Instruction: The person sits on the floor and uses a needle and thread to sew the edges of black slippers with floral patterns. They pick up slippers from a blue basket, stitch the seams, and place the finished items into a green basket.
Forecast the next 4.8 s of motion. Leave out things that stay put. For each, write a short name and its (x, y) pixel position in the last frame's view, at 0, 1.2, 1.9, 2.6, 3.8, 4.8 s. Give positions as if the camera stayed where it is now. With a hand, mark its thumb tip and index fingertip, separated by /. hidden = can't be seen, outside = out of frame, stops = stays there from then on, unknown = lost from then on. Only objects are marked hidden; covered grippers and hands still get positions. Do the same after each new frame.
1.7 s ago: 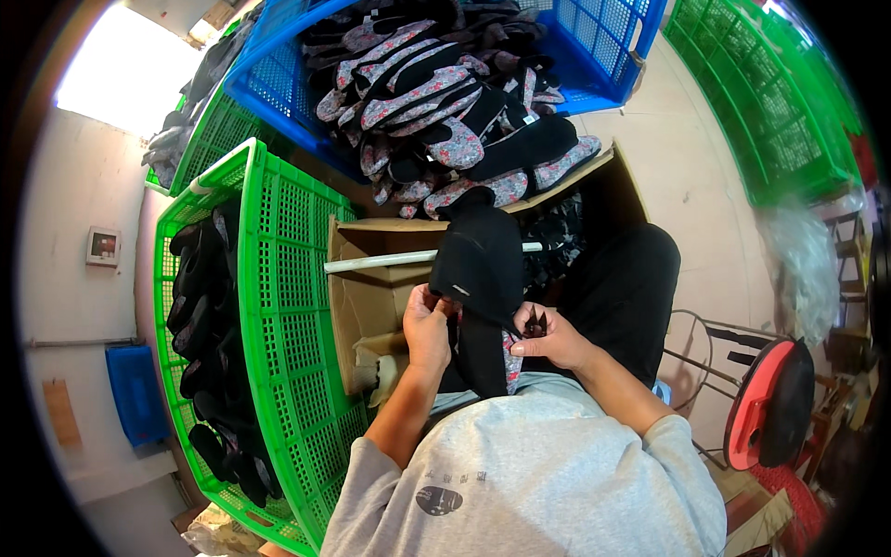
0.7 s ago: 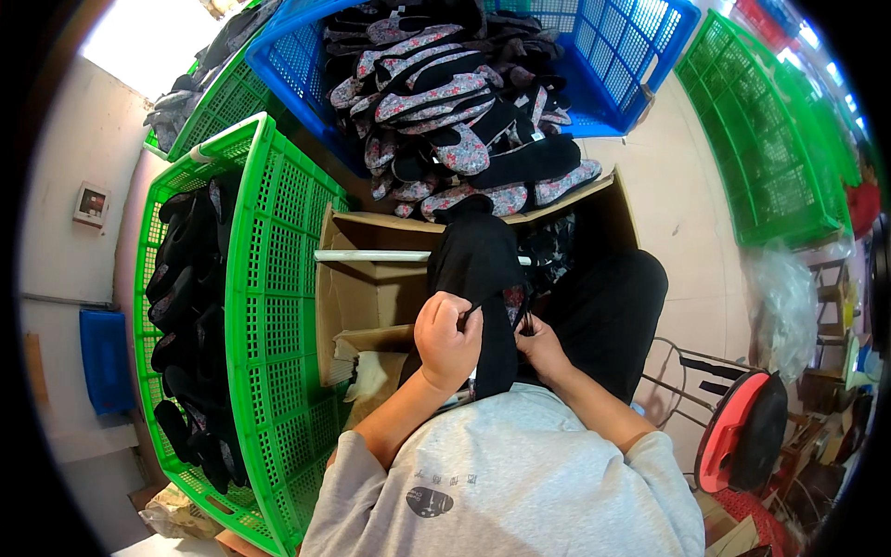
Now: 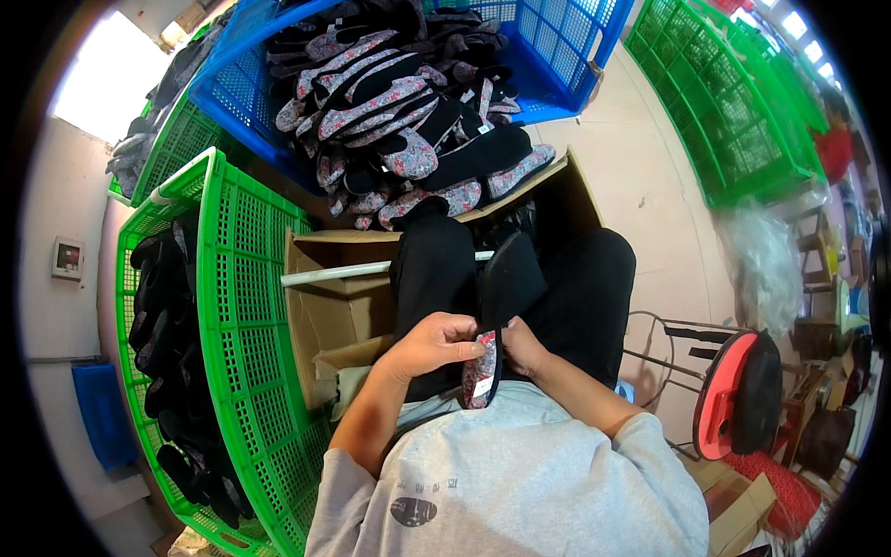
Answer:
black slipper with floral lining: (500, 313) (418, 292) (437, 307) (453, 315) (463, 321) (424, 269)
black thread snips: hidden hidden hidden (518, 283) (483, 296) (523, 299)
left hand: (483, 345)/(474, 346) (426, 304)/(419, 288) (452, 284)/(450, 258) (458, 292)/(453, 287) (463, 281)/(460, 282) (470, 283)/(473, 269)
right hand: (479, 326)/(479, 322) (483, 303)/(478, 281) (476, 319)/(476, 297) (501, 296)/(487, 284) (484, 305)/(477, 291) (499, 307)/(496, 301)

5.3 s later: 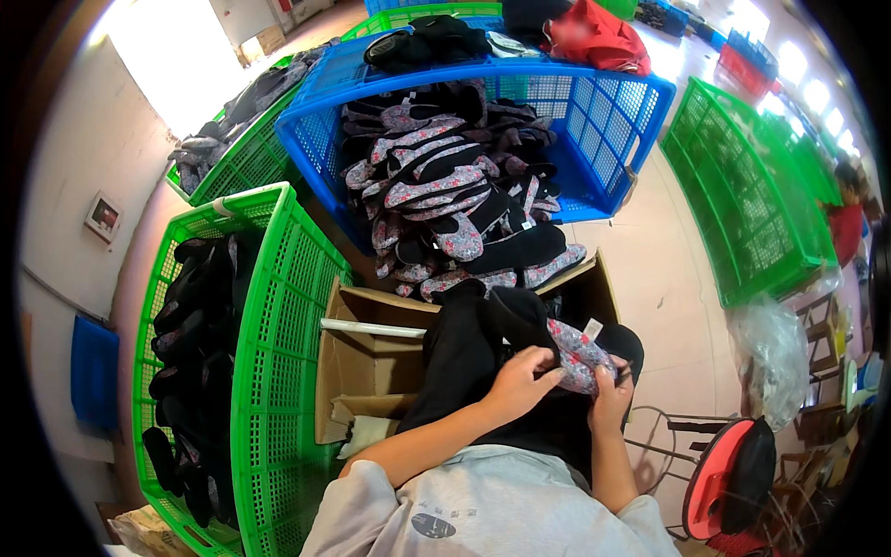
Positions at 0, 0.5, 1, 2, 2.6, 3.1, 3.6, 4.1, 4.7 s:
black slipper with floral lining: (554, 341) (505, 377) (474, 388) (473, 347) (478, 343) stops
black thread snips: (624, 373) (527, 393) (488, 398) (495, 318) (504, 328) (510, 351) (512, 342) (514, 348) (498, 351)
left hand: (560, 374)/(554, 365) (500, 390)/(504, 381) (457, 390)/(470, 382) (462, 371)/(451, 360) (463, 365)/(455, 359) (439, 358)/(442, 352) (467, 365)/(469, 345) (476, 367)/(477, 348) (451, 316)/(450, 313)
right hand: (598, 367)/(602, 358) (519, 405)/(524, 379) (478, 410)/(483, 397) (471, 329)/(473, 336) (489, 323)/(493, 329) (490, 352)/(488, 351) (498, 352)/(493, 340) (512, 361)/(509, 337) (503, 365)/(495, 339)

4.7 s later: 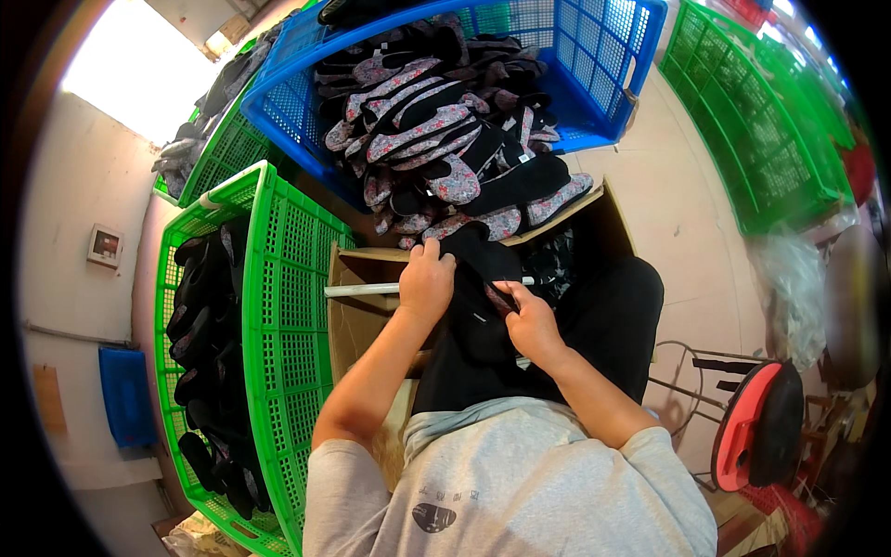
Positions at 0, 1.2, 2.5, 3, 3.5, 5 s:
black slipper with floral lining: (480, 285) (483, 310) (512, 323) (529, 315) (545, 314) (479, 273)
black thread snips: (504, 297) (535, 315) (526, 286) hidden hidden (550, 275)
left hand: (450, 265)/(449, 262) (434, 288)/(425, 237) (470, 269)/(479, 288) (484, 270)/(492, 286) (508, 277)/(520, 273) (446, 274)/(483, 270)
right hand: (511, 311)/(499, 284) (524, 342)/(512, 320) (503, 294)/(496, 280) (533, 269)/(511, 274) (540, 273)/(527, 276) (526, 281)/(513, 270)

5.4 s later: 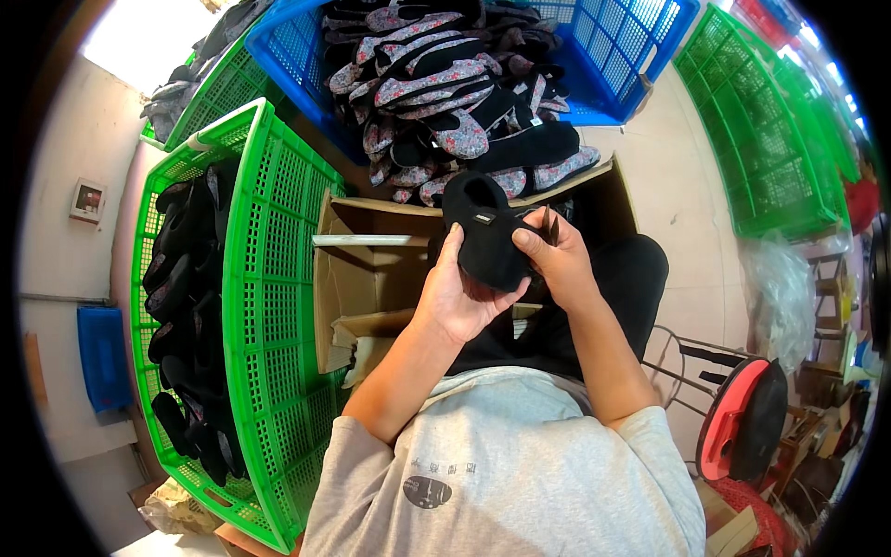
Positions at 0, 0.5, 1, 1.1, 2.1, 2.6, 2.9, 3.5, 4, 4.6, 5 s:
black slipper with floral lining: (483, 230) (482, 233) (480, 232) (476, 226) (432, 198) (224, 199) stops
black thread snips: (548, 227) (546, 232) (549, 245) (547, 247) (592, 254) (570, 263) (402, 441) (420, 394) (424, 385) stops
left hand: (456, 226)/(498, 229) (456, 231)/(499, 234) (470, 238)/(493, 234) (466, 239)/(486, 234) (393, 231)/(423, 223) (274, 233)/(293, 215) (596, 317)/(605, 321) (626, 398)/(639, 389) (628, 401)/(644, 390) (626, 402)/(645, 387) (622, 406)/(644, 388)
right hand: (516, 234)/(520, 235) (516, 241)/(519, 244) (513, 264)/(517, 247) (513, 265)/(516, 250) (572, 251)/(569, 246) (553, 271)/(550, 264) (429, 434)/(413, 447) (408, 419)/(390, 425) (408, 407)/(391, 413) (404, 401)/(387, 405) (404, 400)/(386, 405)

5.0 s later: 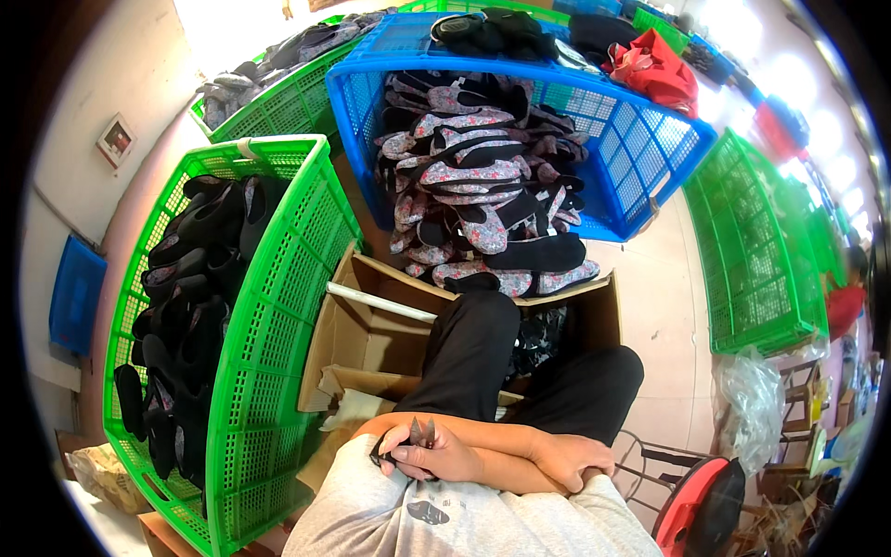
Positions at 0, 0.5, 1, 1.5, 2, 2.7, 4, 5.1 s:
black thread snips: (419, 436) (417, 435) (418, 437) (420, 437) (416, 435) (418, 434) (426, 429) (529, 377)
inside-out floral slipper with black sole: (536, 255) (536, 255) (536, 255) (536, 255) (536, 255) (536, 255) (536, 255) (547, 275)
right hand: (399, 449)/(383, 450) (397, 449)/(380, 450) (399, 452)/(381, 450) (399, 451)/(383, 450) (396, 449)/(380, 448) (397, 448)/(382, 447) (404, 444)/(386, 443) (510, 384)/(499, 375)

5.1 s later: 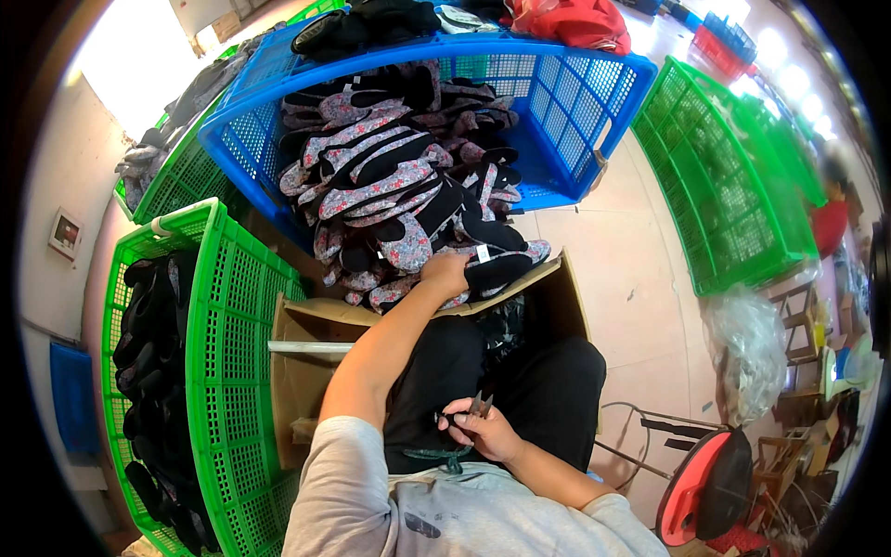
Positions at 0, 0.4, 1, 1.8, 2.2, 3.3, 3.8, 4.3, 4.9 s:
black thread snips: (479, 407) (506, 386) (471, 415) (468, 417) (481, 412) (471, 410) (469, 404) (470, 403) (481, 421)
inside-out floral slipper with black sole: (490, 272) (436, 370) (408, 448) (405, 458) stops
left hand: (465, 284)/(462, 263) (436, 350)/(438, 338) (404, 403)/(415, 399) (457, 395)/(451, 391) (470, 393)/(460, 395) (473, 389)/(467, 393) (476, 390)/(470, 397) (478, 387)/(472, 394) (432, 424)/(450, 390)
right hand: (460, 418)/(446, 412) (486, 389)/(476, 379) (446, 423)/(453, 416) (442, 432)/(448, 421) (465, 424)/(453, 418) (477, 411)/(471, 417) (474, 408)/(476, 417) (476, 403)/(478, 412) (491, 423)/(482, 428)

